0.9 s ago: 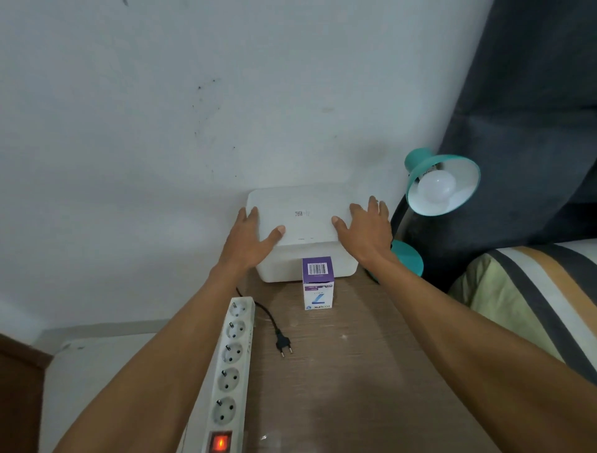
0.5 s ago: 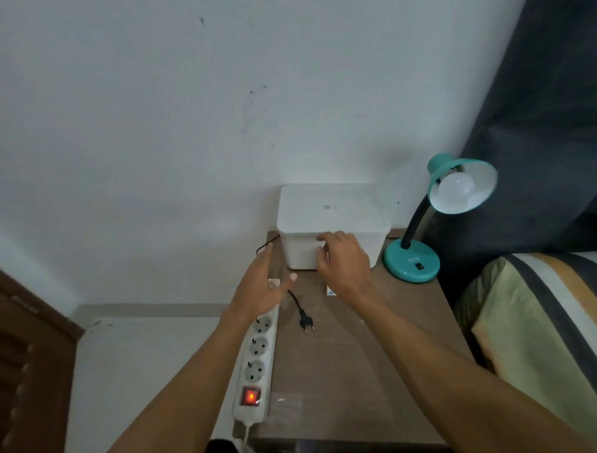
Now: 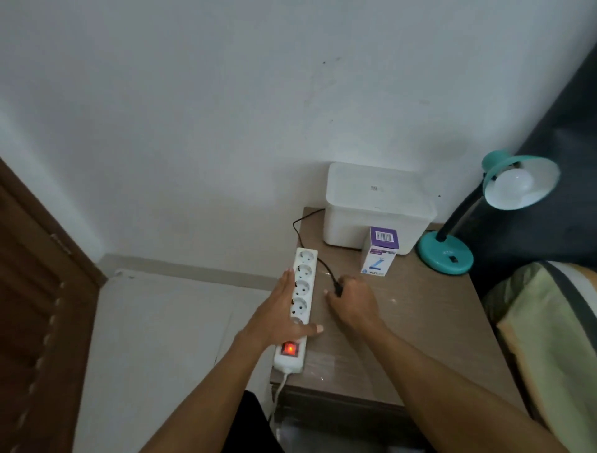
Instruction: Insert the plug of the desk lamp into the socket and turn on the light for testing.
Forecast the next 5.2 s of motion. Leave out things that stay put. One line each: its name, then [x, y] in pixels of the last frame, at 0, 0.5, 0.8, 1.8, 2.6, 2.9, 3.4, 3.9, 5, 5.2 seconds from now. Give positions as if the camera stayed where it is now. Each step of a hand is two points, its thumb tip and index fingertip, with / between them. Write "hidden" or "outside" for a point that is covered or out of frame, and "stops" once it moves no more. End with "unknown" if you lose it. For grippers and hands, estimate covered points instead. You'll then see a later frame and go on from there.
black lamp plug: [338, 289] [335, 281] [307, 264] [306, 271] stops
left hand: [323, 329]/[289, 268] [321, 329]/[290, 273] [320, 329]/[292, 274] [319, 326]/[289, 270] [319, 323]/[290, 271] [316, 320]/[293, 270] [408, 334]/[404, 303] [454, 282]/[444, 255] [448, 275]/[435, 257] [447, 274]/[434, 257]
right hand: [325, 290]/[335, 289] [335, 277]/[335, 277] [306, 265]/[309, 256] [308, 272]/[308, 270] [305, 273]/[304, 272] [326, 294]/[324, 287] [424, 327]/[426, 316] [458, 284]/[471, 261] [450, 278]/[458, 258] [449, 277]/[458, 259]

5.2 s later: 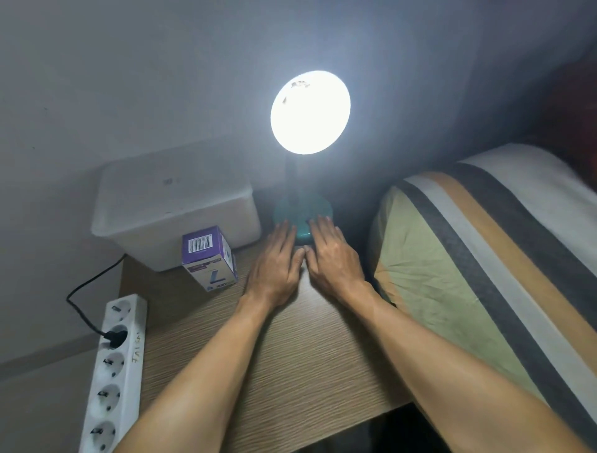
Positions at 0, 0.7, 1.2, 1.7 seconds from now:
left hand: [302, 248]/[291, 229] [299, 248]/[291, 230] [301, 248]/[291, 227] [306, 270]/[292, 238]

